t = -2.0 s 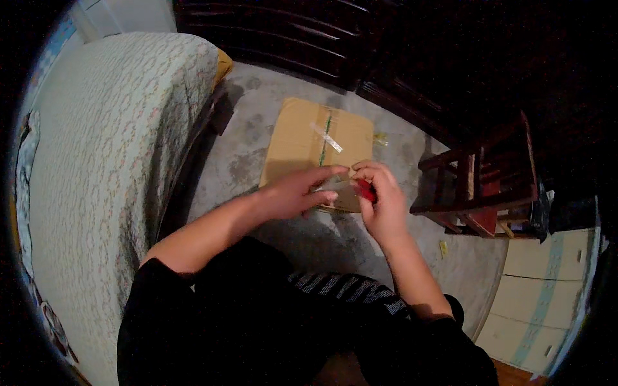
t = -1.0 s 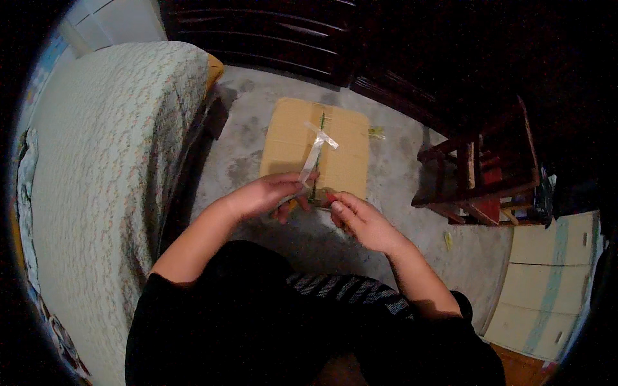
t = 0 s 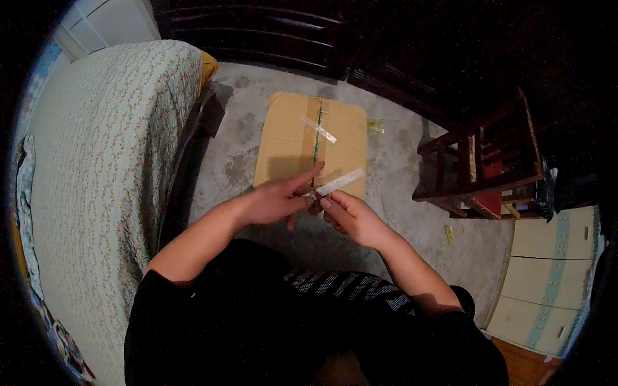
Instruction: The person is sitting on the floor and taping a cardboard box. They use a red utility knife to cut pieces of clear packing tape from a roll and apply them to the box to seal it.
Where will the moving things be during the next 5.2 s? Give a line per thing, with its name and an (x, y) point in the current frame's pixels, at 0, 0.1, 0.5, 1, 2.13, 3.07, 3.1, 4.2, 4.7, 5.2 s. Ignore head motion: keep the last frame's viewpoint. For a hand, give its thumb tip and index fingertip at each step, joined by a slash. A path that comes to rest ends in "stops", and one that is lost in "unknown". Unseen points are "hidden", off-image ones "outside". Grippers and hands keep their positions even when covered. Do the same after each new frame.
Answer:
roll of clear tape: (302, 201) (302, 201) (306, 198) (308, 196) (139, 124) (84, 169) stops
red cutter: (322, 198) (321, 197) (326, 191) (327, 191) (370, 178) (393, 178) (392, 181) (357, 169) (352, 173) (373, 167)
strip of clear tape: (341, 180) (336, 187) (339, 175) hidden hidden hidden hidden hidden hidden (356, 154)
left hand: (312, 202)/(322, 169) (311, 202)/(321, 170) (316, 195)/(325, 169) (315, 195)/(326, 182) (143, 141)/(126, 107) (290, 201)/(287, 159) (291, 202)/(287, 160) (309, 180)/(314, 147) (316, 181)/(330, 156) (320, 180)/(334, 159)
right hand: (323, 206)/(317, 201) (323, 205)/(316, 202) (327, 196)/(319, 201) (328, 194)/(319, 202) (352, 187)/(355, 183) (376, 174)/(387, 164) (377, 176)/(387, 169) (346, 182)/(350, 149) (344, 180)/(344, 156) (362, 167)/(363, 157)

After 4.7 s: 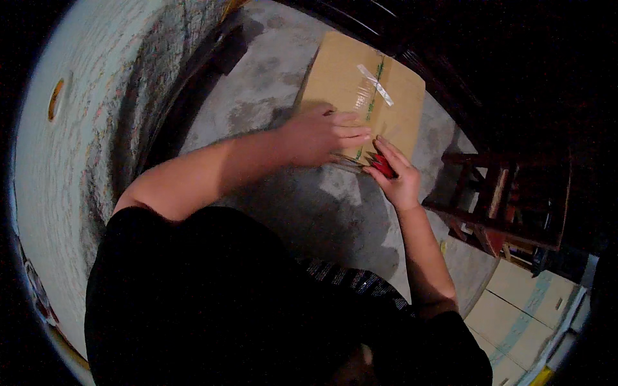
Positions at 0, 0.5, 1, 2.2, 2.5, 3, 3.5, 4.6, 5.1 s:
red cutter: (381, 165) (408, 167) (380, 172) (384, 171) (384, 174) (379, 173) (377, 171) (366, 179) (353, 190)
strip of clear tape: hidden (386, 146) (355, 158) stops
left hand: (338, 161)/(364, 138) (341, 160)/(367, 142) (344, 161)/(367, 140) (342, 160)/(371, 135) (341, 161)/(374, 135) (343, 162)/(374, 130) (343, 160)/(373, 139) (345, 162)/(366, 145) (349, 165)/(364, 144)
right hand: (368, 169)/(379, 143) (395, 163)/(401, 152) (366, 169)/(369, 164) (367, 170)/(366, 165) (366, 178)/(360, 178) (362, 171)/(361, 168) (361, 172)/(359, 169) (353, 167)/(348, 168) (344, 179)/(341, 190)

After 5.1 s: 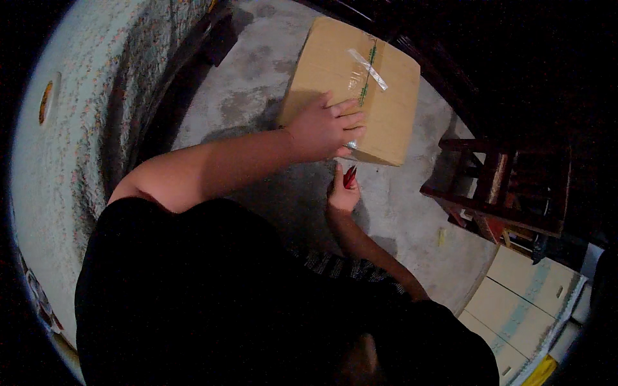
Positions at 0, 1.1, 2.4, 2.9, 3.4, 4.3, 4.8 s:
roll of clear tape: (48, 101) (48, 101) (48, 101) (51, 102) (99, 46) (295, 50) (293, 65)
red cutter: (350, 178) (421, 144) (418, 143) (429, 153) (436, 147) (388, 118) (379, 122)
strip of clear tape: (351, 146) (337, 161) stops
left hand: (344, 152)/(359, 130) (332, 162)/(350, 156) (290, 78)/(290, 68) (62, 102)/(48, 116) (116, 66)/(105, 61) (314, 111)/(299, 80) (315, 109)/(299, 79)
right hand: (340, 166)/(337, 178) (415, 129)/(407, 140) (424, 139)/(423, 134) (430, 146)/(425, 140) (435, 136)/(428, 128) (336, 93)/(349, 69) (345, 97)/(348, 88)

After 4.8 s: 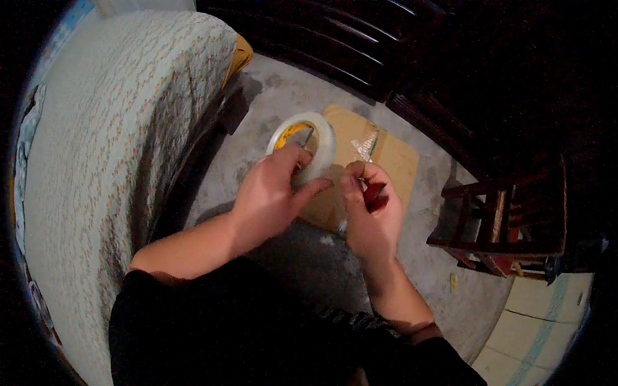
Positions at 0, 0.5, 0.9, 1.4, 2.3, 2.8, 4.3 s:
cardboard box: (360, 169) (360, 169) (360, 169) (360, 169) (360, 169) (360, 169) (352, 186)
roll of clear tape: (300, 151) (310, 199) (305, 206) (304, 206) (311, 206) (308, 193) (80, 142)
red cutter: (374, 196) (399, 194) (427, 171) (351, 210) (354, 209) (404, 189) (430, 171)
strip of clear tape: hidden (345, 184) (347, 170) (343, 154) (354, 158) (334, 139) hidden
left hand: (320, 187)/(306, 162) (326, 200)/(336, 189) (318, 201)/(332, 191) (316, 203)/(333, 180) (323, 211)/(341, 184) (307, 206)/(325, 168) (325, 170)/(314, 152)
right hand: (344, 177)/(346, 169) (370, 175)/(371, 172) (410, 158)/(413, 149) (344, 219)/(345, 200) (342, 216)/(344, 197) (382, 192)/(382, 189) (421, 168)/(432, 160)

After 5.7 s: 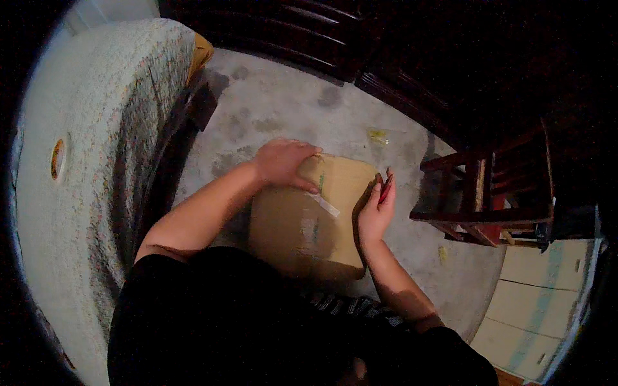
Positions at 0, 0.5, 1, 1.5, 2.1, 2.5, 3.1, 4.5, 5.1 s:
red cutter: (386, 187) (373, 161) (375, 144) (377, 147) (360, 145) (351, 163) (349, 155) (351, 155) (344, 149)
strip of clear tape: hidden hidden (346, 138) (335, 146) (323, 155) (316, 161) (316, 165) (320, 161) (324, 154)
left hand: (314, 191)/(317, 154) (315, 190)/(314, 161) (323, 183)/(317, 157) (325, 181)/(319, 155) (323, 182)/(325, 149) (323, 177)/(317, 145) stops
right hand: (377, 187)/(390, 173) (366, 161)/(370, 141) (351, 149)/(357, 147) (343, 152)/(373, 127) (335, 152)/(365, 122) (331, 172)/(337, 168) (333, 159)/(340, 154) stops

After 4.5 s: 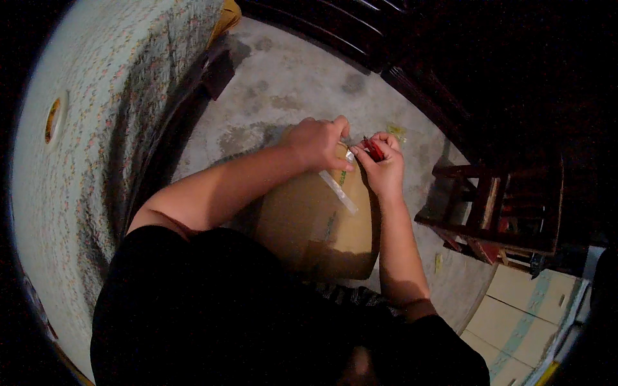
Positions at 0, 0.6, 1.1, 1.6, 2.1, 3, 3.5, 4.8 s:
cardboard box: (320, 212) (321, 208) (317, 208) (318, 207) (327, 206) (354, 130) (339, 133) (354, 121)
red cutter: (373, 150) (365, 142) (367, 131) (373, 127) (416, 177) (419, 203) (414, 175) (404, 198)
strip of clear tape: (350, 154) (354, 147) (351, 154) (354, 156) (359, 170) (359, 170) (359, 170) hidden
left hand: (348, 168)/(341, 133) (346, 170)/(340, 136) (345, 171)/(347, 145) (353, 158)/(344, 145) (339, 136)/(329, 133) (276, 92)/(300, 83) (287, 115)/(281, 96) (317, 177)/(341, 153)
right hand: (356, 151)/(364, 145) (352, 147)/(361, 145) (366, 139)/(370, 139) (368, 132)/(374, 129) (410, 174)/(413, 165) (406, 195)/(402, 187) (406, 164)/(395, 162) (403, 185)/(404, 174)

